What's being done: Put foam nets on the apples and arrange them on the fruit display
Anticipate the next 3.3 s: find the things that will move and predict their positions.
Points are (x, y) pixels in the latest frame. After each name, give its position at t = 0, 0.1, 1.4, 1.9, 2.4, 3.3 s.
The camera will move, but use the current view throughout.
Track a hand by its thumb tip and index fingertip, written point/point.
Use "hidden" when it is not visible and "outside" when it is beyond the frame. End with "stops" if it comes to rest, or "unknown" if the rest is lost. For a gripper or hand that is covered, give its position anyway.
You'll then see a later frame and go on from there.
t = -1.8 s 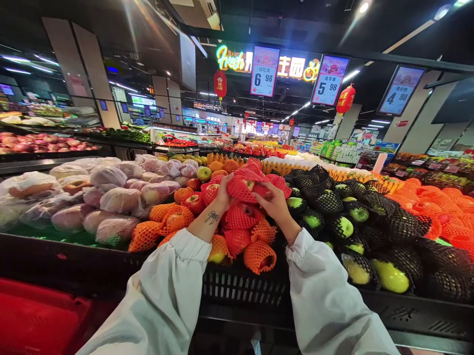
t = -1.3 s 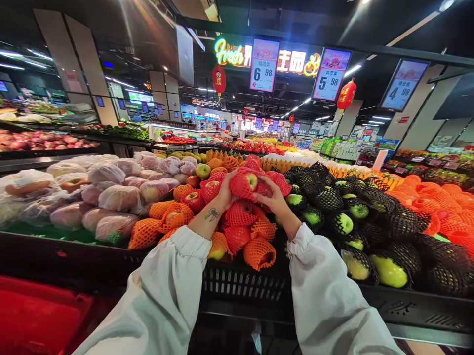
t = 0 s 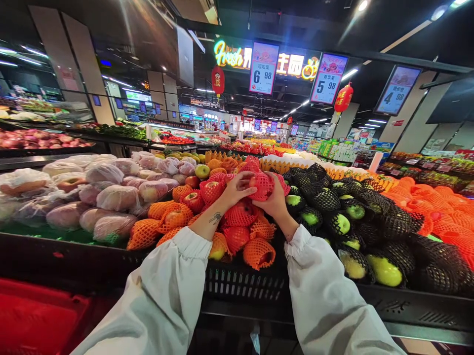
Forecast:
red apple in red foam net: (258, 186) (260, 186) (252, 187) (256, 189) (243, 171) (175, 157)
left hand: (259, 191)/(254, 177) (258, 193)/(251, 180) (251, 179)/(252, 177) (247, 183)/(260, 181) (247, 176)/(241, 160) (190, 157)/(163, 157)
right hand: (252, 199)/(262, 173) (253, 196)/(264, 173) (253, 201)/(252, 175) (249, 201)/(261, 174) (249, 194)/(271, 166) (256, 187)/(275, 167)

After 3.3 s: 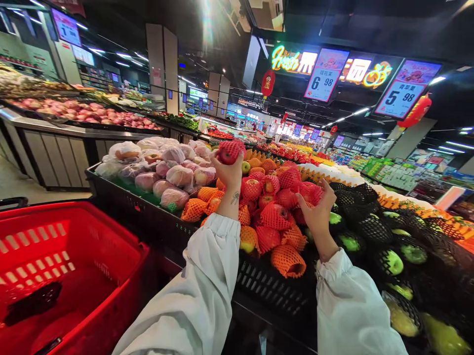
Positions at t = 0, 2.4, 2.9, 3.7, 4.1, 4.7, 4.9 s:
red foam net: hidden hidden hidden hidden (315, 213) (312, 222) (313, 222)
left hand: (241, 154)/(220, 150) (286, 180)/(282, 171) (285, 181)/(281, 174) (276, 184)/(275, 177) (277, 185)/(276, 176) (302, 228)/(308, 225) (301, 229)/(306, 227)
right hand: (297, 195)/(322, 179) (302, 179)/(310, 173) unknown

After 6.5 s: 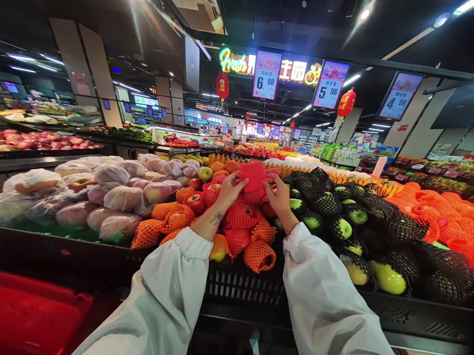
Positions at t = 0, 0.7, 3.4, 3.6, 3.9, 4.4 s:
yellow-green apple: (205, 175) (205, 175) (212, 152) (232, 167) (242, 171) (250, 179)
red foam net: (253, 177) (254, 175) (281, 173) (277, 177) (259, 185) (259, 186)
left hand: (250, 179)/(245, 176) (244, 176)/(240, 174) (218, 148)/(208, 150) (229, 159)/(227, 163) (239, 168)/(238, 168) (253, 180)/(252, 175)
right hand: (264, 181)/(263, 177) (266, 182)/(266, 183) (278, 186)/(274, 186) (274, 190)/(271, 189) (261, 196)/(259, 191) (259, 197)/(259, 189)

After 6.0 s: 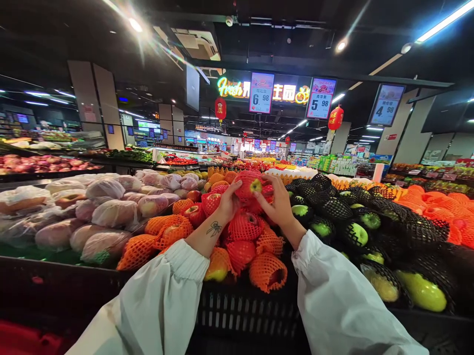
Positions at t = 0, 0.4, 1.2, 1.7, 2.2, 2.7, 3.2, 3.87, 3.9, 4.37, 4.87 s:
yellow-green apple: (250, 187) (258, 188) (262, 185) (262, 184) (264, 183) (262, 184) (263, 182) (262, 181) (262, 181) (261, 184) (256, 183)
red foam net: (250, 187) (260, 188) (262, 185) (262, 184) (264, 183) (262, 184) (263, 182) (262, 181) (262, 181) (261, 184) (256, 183)
right hand: (256, 191)/(259, 178) (252, 196)/(262, 172) (256, 192)/(263, 170) (262, 193)/(262, 169) (265, 191)/(261, 171) (265, 192)/(259, 172) (266, 191)/(263, 171) (255, 191)/(269, 168) (254, 191)/(270, 168) (252, 193)/(267, 172) (254, 191)/(265, 169)

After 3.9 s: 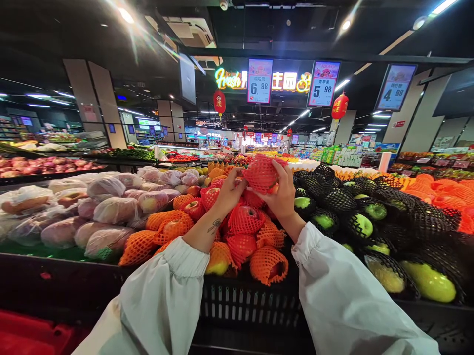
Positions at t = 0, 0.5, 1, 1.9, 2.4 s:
red apple: hidden hidden hidden (280, 171) (289, 179)
left hand: (251, 178)/(249, 175) (240, 171)/(254, 183) (233, 169)/(227, 170) (253, 190)/(252, 166) (247, 185)/(246, 170)
right hand: (253, 185)/(269, 160) (251, 186)/(265, 164) (253, 185)/(264, 161) (270, 181)/(288, 166) (284, 189)/(303, 174)

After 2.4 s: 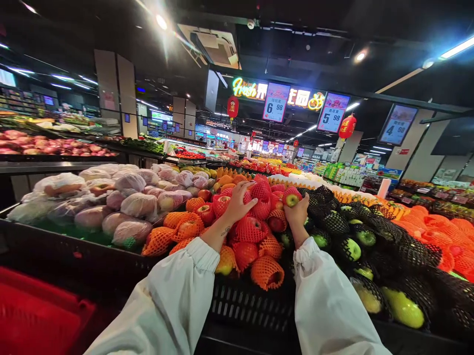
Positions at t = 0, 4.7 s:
right hand: (287, 205)/(305, 194) (283, 200)/(293, 188)

